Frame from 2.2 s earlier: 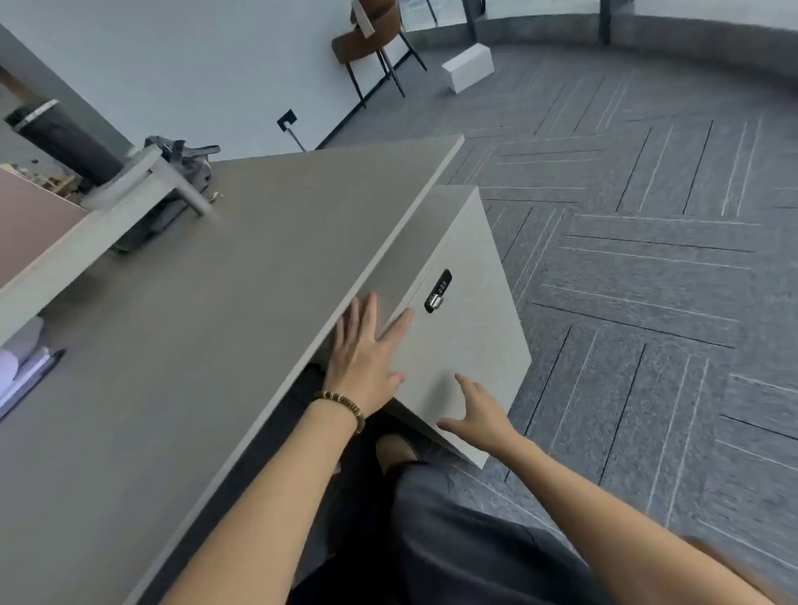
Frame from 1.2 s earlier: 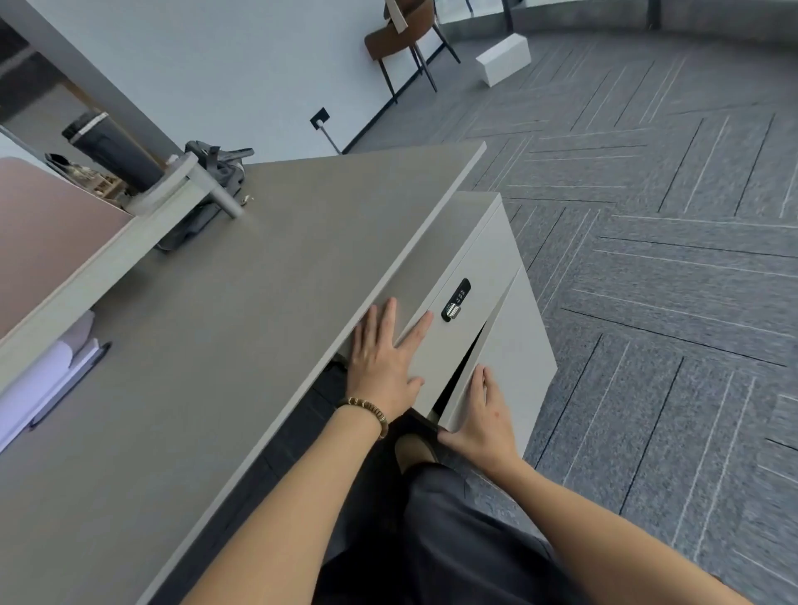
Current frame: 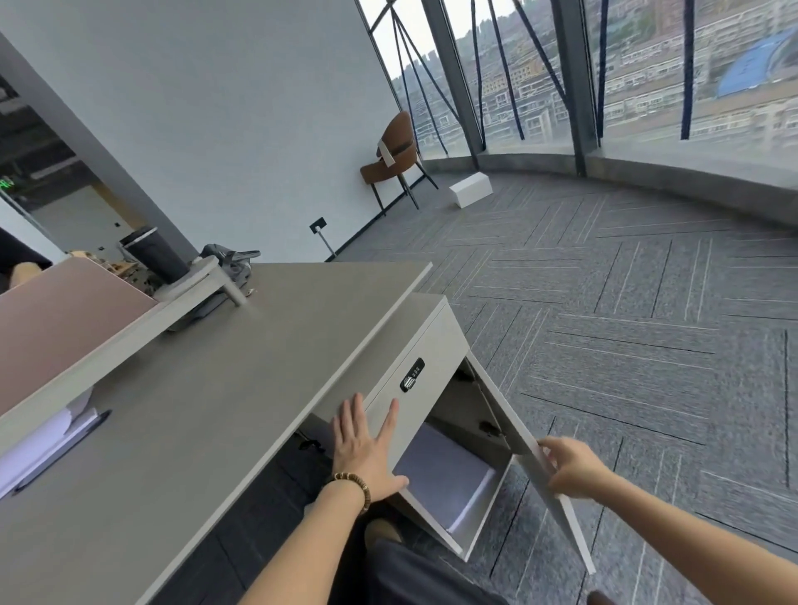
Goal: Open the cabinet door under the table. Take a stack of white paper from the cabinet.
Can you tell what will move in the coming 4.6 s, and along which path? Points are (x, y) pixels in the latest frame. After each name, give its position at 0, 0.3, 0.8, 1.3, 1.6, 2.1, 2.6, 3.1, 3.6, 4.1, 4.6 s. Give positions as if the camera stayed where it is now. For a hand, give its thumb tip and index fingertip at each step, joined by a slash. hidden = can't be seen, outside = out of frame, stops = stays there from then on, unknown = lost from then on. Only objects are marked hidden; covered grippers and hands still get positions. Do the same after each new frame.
light gray cabinet door: (530, 462) (546, 446) (555, 411) (495, 380) stops
stack of white paper: (441, 474) (441, 474) (441, 474) (441, 474) (441, 474) (441, 474) (441, 474) (442, 463) (455, 470) (480, 489) (486, 495)
left hand: (405, 475)/(392, 394) (412, 472)/(392, 393) (416, 455)/(389, 393) (443, 431)/(429, 407) (450, 445)/(436, 424) (460, 472)/(434, 455) (469, 493)/(430, 484) (456, 491)/(423, 504) (483, 511)/(446, 508) (494, 540)/(470, 547) (488, 526)/(483, 529)
right hand: (552, 488)/(533, 457) (584, 442)/(574, 432) (536, 408)/(562, 363) (489, 424)/(501, 381) (482, 427)/(490, 397) (476, 451)/(485, 433) (480, 471)/(489, 458) (479, 466)/(486, 459) (498, 473)/(499, 471) (530, 493)/(530, 495) (508, 493)/(515, 488)

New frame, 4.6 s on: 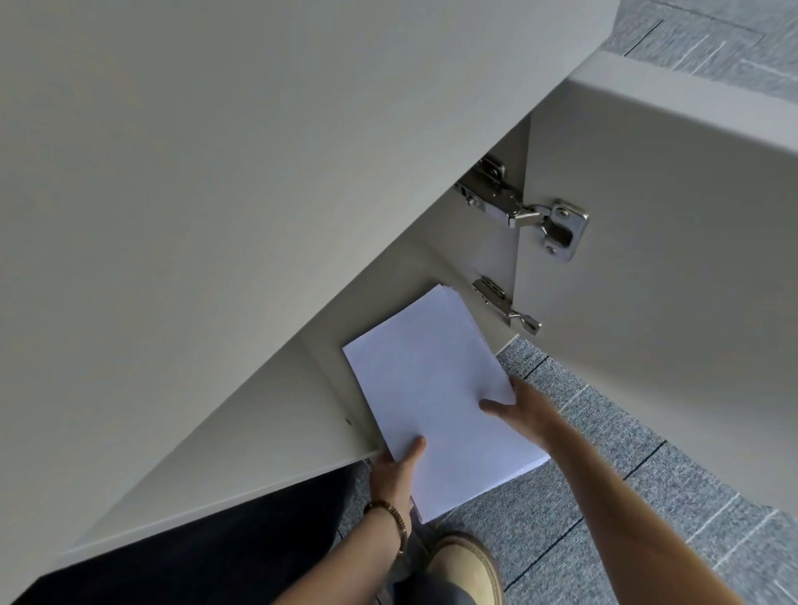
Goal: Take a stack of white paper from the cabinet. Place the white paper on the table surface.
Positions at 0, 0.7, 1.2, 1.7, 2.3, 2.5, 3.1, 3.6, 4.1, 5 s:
stack of white paper: (441, 399) (440, 449) outside hidden hidden hidden hidden hidden hidden hidden
left hand: (426, 446)/(418, 443) (411, 504)/(395, 478) outside unknown
right hand: (482, 405)/(495, 390) (507, 476)/(529, 438) outside unknown

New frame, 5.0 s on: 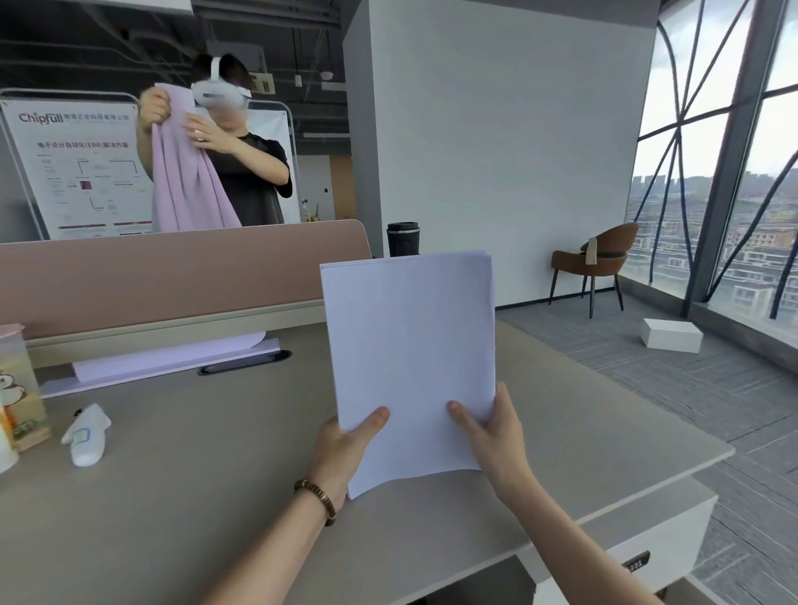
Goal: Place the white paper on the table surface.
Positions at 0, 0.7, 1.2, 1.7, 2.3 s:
stack of white paper: (411, 368) (463, 381) (485, 378) (488, 363) (488, 359)
left hand: (388, 411)/(386, 406) (451, 386)/(438, 390) (462, 373)/(453, 385) (469, 368)/(443, 367) (470, 363)/(442, 365)
right hand: (453, 406)/(469, 393) (499, 378)/(505, 371) (510, 377)/(517, 370) (514, 360)/(528, 360) (506, 356)/(525, 358)

